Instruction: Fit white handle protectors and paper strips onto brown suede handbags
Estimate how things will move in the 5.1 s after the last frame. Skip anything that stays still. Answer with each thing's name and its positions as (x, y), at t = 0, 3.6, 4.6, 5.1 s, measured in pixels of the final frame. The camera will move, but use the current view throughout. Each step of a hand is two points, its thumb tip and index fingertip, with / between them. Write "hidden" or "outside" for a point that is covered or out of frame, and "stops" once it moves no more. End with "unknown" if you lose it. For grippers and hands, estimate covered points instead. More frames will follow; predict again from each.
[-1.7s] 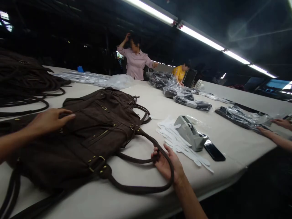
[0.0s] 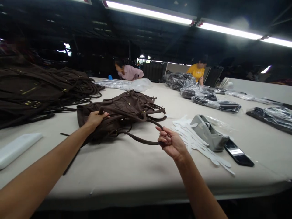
brown suede handbag: (107, 125) (122, 102) (125, 116) (117, 116)
white handle protector strip: hidden hidden (186, 133) (185, 122)
left hand: (109, 111)/(109, 113) (151, 119)/(155, 115) (160, 143)/(160, 142) (155, 133)/(153, 137)

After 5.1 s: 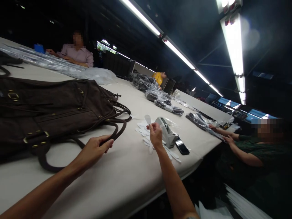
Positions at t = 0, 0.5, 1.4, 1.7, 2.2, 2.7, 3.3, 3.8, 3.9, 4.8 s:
brown suede handbag: (46, 119) (22, 117) (26, 116) (27, 114) (36, 114) (37, 113) (40, 113) (32, 114) (32, 113) (36, 112)
white handle protector strip: (149, 125) (110, 131) (118, 141) (115, 138) (108, 138) (108, 142) (109, 146) (110, 142) (110, 142) (111, 147)
left hand: (117, 140)/(114, 144) (115, 137)/(115, 144) (115, 136)/(115, 137) (114, 138)/(116, 140) (111, 135)/(109, 134) (114, 137)/(112, 138) (113, 144)/(118, 141) (116, 136)/(114, 140) (117, 136)/(112, 137) (113, 141)/(109, 149)
right hand: (148, 125)/(147, 127) (108, 141)/(109, 140) (125, 138)/(121, 136) (118, 141)/(116, 143) (115, 139)/(112, 143) (116, 139)/(116, 141) (112, 142)/(118, 145) (114, 139)/(120, 144) (114, 140)/(119, 144) (112, 140)/(113, 150)

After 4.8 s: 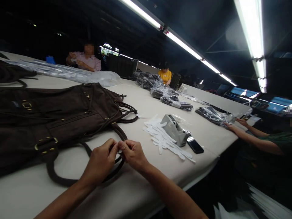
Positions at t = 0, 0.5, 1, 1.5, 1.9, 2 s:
white handle protector strip: (119, 149) (115, 140) (126, 151) stops
left hand: (119, 144)/(115, 152) (109, 133)/(105, 138) (115, 133)/(110, 143) (116, 150)/(109, 162) outside outside
right hand: (117, 143)/(121, 154) (126, 138)/(129, 149) (135, 131)/(134, 144) (126, 136)/(127, 136) (102, 112)/(104, 114) (98, 111)/(101, 112)

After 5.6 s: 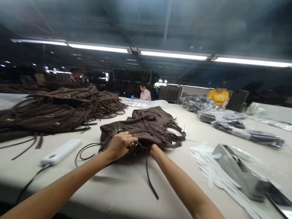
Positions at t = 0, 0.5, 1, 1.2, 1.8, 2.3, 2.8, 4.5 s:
brown suede handbag: (135, 134) (130, 135) (132, 133) (134, 134) (136, 148) (144, 150) (159, 150) (137, 141)
left hand: (133, 143)/(137, 143) (129, 124)/(126, 119) (132, 118)/(128, 113) (134, 124)/(132, 120) (135, 152)/(131, 147) (195, 205)/(207, 200) (221, 212)/(219, 211) (189, 181)/(190, 197)

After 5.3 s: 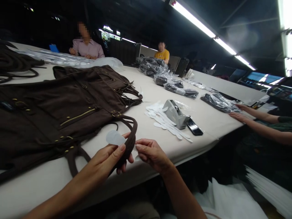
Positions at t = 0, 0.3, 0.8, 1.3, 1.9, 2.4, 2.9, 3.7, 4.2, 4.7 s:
brown suede handbag: (57, 116) (62, 115) (73, 117) (76, 112) (91, 110) (85, 112) (84, 111) (87, 115) (92, 117) (85, 117)
white handle protector strip: (118, 140) (129, 134) (133, 123) (134, 124) (137, 136) (139, 137) (137, 143) (138, 150) (137, 149) (142, 147)
left hand: (127, 146)/(131, 158) (130, 141)/(127, 150) (138, 131)/(136, 132) (134, 127)/(132, 123) (138, 137)/(137, 136) (130, 145)/(140, 141) (136, 147)/(136, 142) (139, 151)/(136, 156) (137, 146)/(134, 151) (138, 143)/(131, 135)
right hand: (135, 146)/(132, 146) (141, 144)/(137, 140) (143, 133)/(140, 128) (139, 128)/(138, 121) (139, 135)/(135, 138) (134, 136)/(136, 139) (138, 142)/(136, 143) (133, 156)/(135, 160) (140, 146)/(136, 160) (148, 146)/(143, 160)

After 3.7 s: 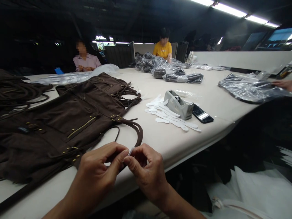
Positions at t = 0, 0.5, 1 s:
brown suede handbag: (55, 128) (63, 129) (59, 129)
white handle protector strip: (130, 152) (130, 151) (140, 147)
left hand: (130, 154)/(128, 158) (127, 148)/(126, 153) (126, 145)/(123, 137)
right hand: (124, 159)/(130, 162) (133, 147)/(132, 162) (145, 145)/(144, 159)

